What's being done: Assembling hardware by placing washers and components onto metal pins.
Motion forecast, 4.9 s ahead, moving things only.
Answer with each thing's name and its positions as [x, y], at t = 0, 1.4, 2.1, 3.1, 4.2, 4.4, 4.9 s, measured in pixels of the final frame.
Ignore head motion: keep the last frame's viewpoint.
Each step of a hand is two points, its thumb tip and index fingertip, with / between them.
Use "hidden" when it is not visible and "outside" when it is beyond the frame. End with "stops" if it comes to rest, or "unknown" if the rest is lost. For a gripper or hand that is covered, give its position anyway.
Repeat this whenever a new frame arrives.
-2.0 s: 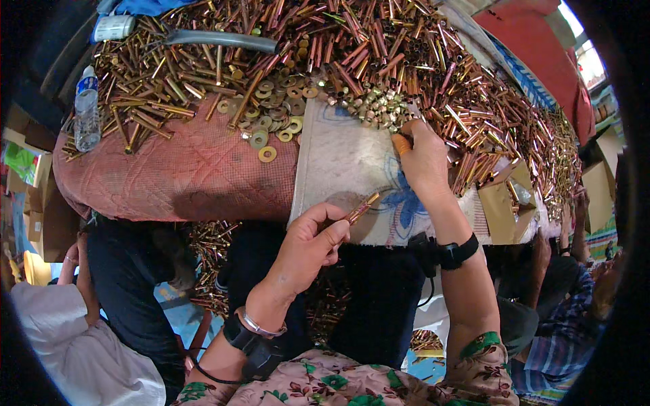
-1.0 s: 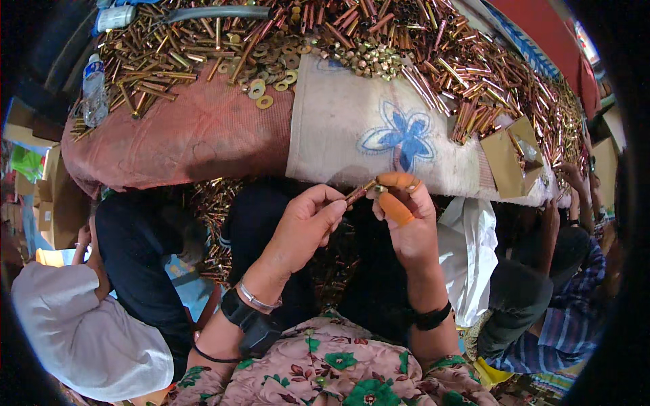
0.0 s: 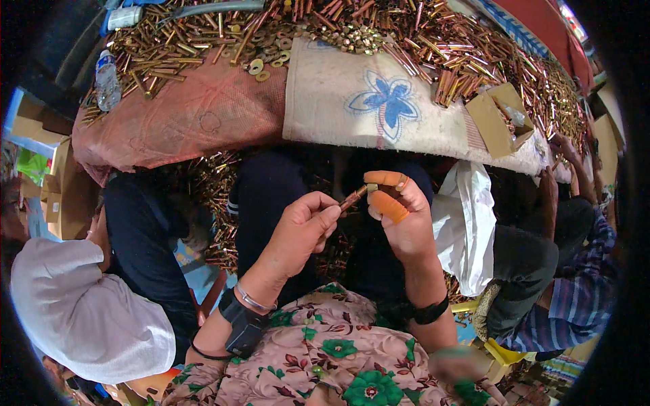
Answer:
brass bolt with copper sleeve: [352, 199] [357, 215] [357, 216] [349, 209] [359, 212] [360, 211] [364, 216]
left hand: [339, 208]/[338, 210] [343, 225]/[342, 226] [344, 225]/[341, 229] [337, 213]/[333, 223] [348, 219]/[343, 229] [348, 219]/[342, 229] [351, 224]/[344, 233]
right hand: [376, 195]/[371, 177] [374, 199]/[376, 203] [375, 199]/[374, 200] [367, 202]/[363, 193] [371, 192]/[370, 190] [374, 194]/[371, 192] [379, 202]/[375, 202]

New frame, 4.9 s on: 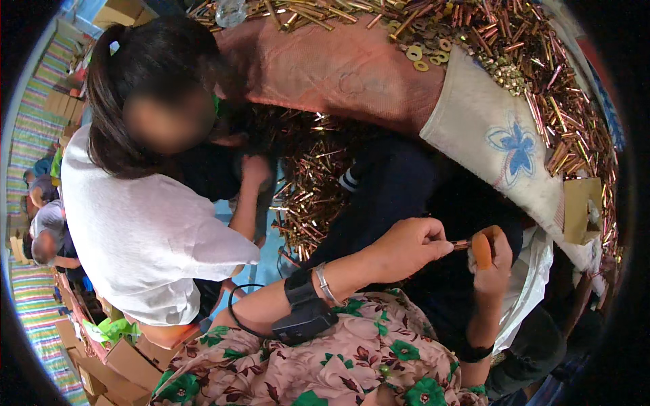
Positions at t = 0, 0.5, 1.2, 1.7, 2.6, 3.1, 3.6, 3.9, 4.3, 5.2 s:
long brass bolt: hidden [406, 22] [406, 22] [406, 22] [457, 65] [431, 79] [428, 83] [432, 83] [432, 86] [466, 89]
left hand: [448, 248]/[437, 253] [443, 238]/[431, 245] [350, 152]/[349, 140] [392, 43]/[384, 37] [413, 68]/[409, 61] [408, 67]/[405, 66] [406, 63]/[404, 65] [402, 60]/[400, 62] [412, 71]/[410, 70] [468, 97]/[483, 103]
right hand: [476, 238]/[473, 237] [468, 228]/[467, 226] [477, 89]/[479, 83] [462, 85]/[466, 81] [457, 75]/[457, 74] [450, 91]/[449, 85] [448, 96]/[446, 88] [453, 95]/[450, 86] [448, 99]/[448, 87] [474, 109]/[488, 95]

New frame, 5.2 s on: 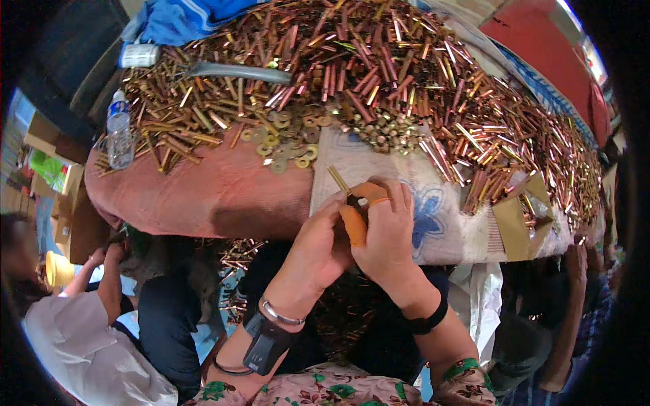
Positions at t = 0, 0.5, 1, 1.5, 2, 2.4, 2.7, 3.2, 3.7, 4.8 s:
long brass bolt: [341, 183] [377, 176] [391, 183] [398, 194] [388, 180] [381, 180] [380, 179] [381, 180] [394, 193] [382, 264]
copper sleeve tube: hidden [435, 155] [428, 169] [424, 168] [389, 175] [381, 177] [379, 176] [381, 177] [393, 192] [382, 266]
small brass nut: hidden hidden hidden hidden hidden hidden hidden [412, 154] [410, 174] [402, 255]
left hand: [344, 193]/[363, 190] [383, 197]/[392, 196] [390, 202]/[396, 202] [390, 215]/[397, 211] [383, 196]/[388, 196] [383, 192]/[381, 192] [382, 191]/[377, 194] [382, 193]/[377, 196] [386, 205]/[387, 206] [370, 276]/[373, 282]
right hand: [351, 208]/[362, 188] [448, 172]/[452, 164] [441, 168]/[440, 160] [442, 154]/[435, 148] [426, 160]/[424, 159] [409, 158]/[414, 147] [410, 159]/[415, 149] [414, 160]/[415, 152] [425, 175]/[419, 163] [405, 257]/[403, 247]

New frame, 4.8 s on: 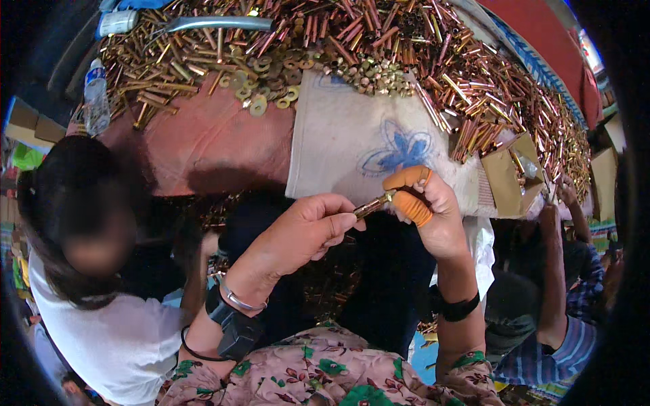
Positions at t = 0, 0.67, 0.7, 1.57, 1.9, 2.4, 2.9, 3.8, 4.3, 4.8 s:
long brass bolt: [369, 207] [346, 281] [345, 282] [327, 302] [323, 317] [309, 309] hidden hidden hidden hidden
copper sleeve tube: [369, 207] [346, 281] [345, 282] [327, 302] [323, 317] [309, 309] hidden hidden hidden hidden
long brass bolt: [215, 83] [215, 83] [215, 83] [215, 83] [215, 83] [215, 83] [215, 83] [221, 92] [225, 98] [236, 98]
flat brass washer: hidden hidden hidden hidden hidden hidden hidden [257, 112] [272, 111] [287, 102]
left hand: [357, 217]/[360, 226] [333, 290]/[339, 298] [332, 291]/[338, 299] [315, 314]/[317, 313] [313, 327]/[318, 325] [300, 319]/[304, 314] [249, 239]/[245, 231] [220, 89]/[209, 87] [224, 108]/[217, 111] [223, 117]/[218, 114]
right hand: [393, 198]/[391, 186] [366, 267]/[368, 259] [365, 268]/[367, 261] [340, 290]/[344, 286] [337, 309]/[338, 304] [320, 299]/[325, 294] [329, 219]/[329, 208] [267, 117]/[273, 112] [271, 121]/[281, 102] [277, 111]/[288, 95]

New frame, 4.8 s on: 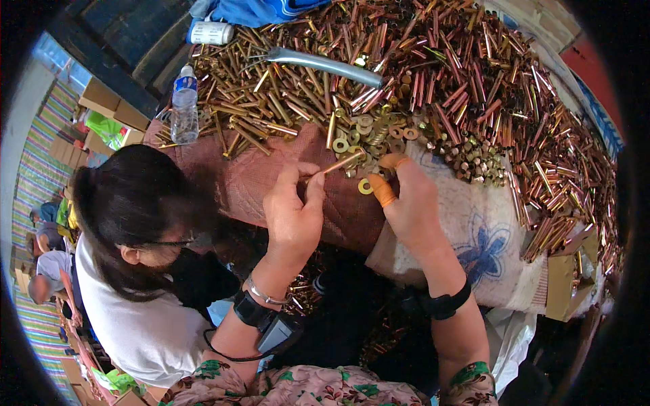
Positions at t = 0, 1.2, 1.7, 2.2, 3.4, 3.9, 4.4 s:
long brass bolt: [338, 164] [402, 201] [419, 176] [421, 168] [426, 192] [420, 220] [419, 225]
flat brass washer: [387, 175] [399, 203] hidden hidden hidden hidden hidden
copper sleeve tube: hidden hidden hidden hidden [474, 163] [433, 200] [428, 205]
left hand: [321, 177]/[316, 172] [392, 212]/[398, 203] [405, 195]/[411, 199] [412, 188]/[416, 187] [414, 214]/[421, 206] [411, 206]/[418, 222] [410, 203]/[418, 218]
right hand: [375, 181]/[389, 168] [407, 195]/[411, 185] [459, 176]/[463, 167] [463, 168]/[469, 159] [468, 173]/[466, 167] [425, 218]/[426, 214] [419, 221]/[420, 217]

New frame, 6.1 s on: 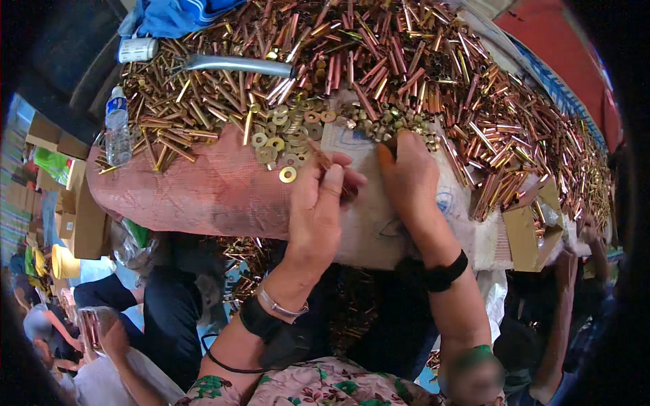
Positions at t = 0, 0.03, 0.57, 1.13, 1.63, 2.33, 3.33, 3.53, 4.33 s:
long brass bolt: [323, 159] [324, 158] [337, 180] [347, 267] [351, 298] [349, 311] [349, 311] [346, 310] [346, 304]
copper sleeve tube: [325, 161] [326, 161] [337, 184] [347, 267] [350, 298] [348, 312] [349, 311] [346, 310] [345, 305]
small brass nut: hidden hidden [379, 177] [369, 256] [369, 286] [364, 298] hidden hidden [362, 291]
left hand: [334, 164]/[344, 160] [336, 166]/[347, 162] [341, 198]/[350, 195] [340, 282]/[346, 277] [339, 311]/[347, 308] [336, 322]/[345, 323] [339, 322]/[344, 320] [337, 319]/[340, 318] [339, 315]/[342, 317]
right hand: [385, 149]/[401, 146] [387, 149]/[401, 147] [383, 183]/[385, 170] [372, 264]/[375, 247] [371, 295]/[374, 277] [371, 303]/[367, 287] [367, 298]/[367, 294] [364, 298]/[365, 295] [368, 288]/[364, 285]

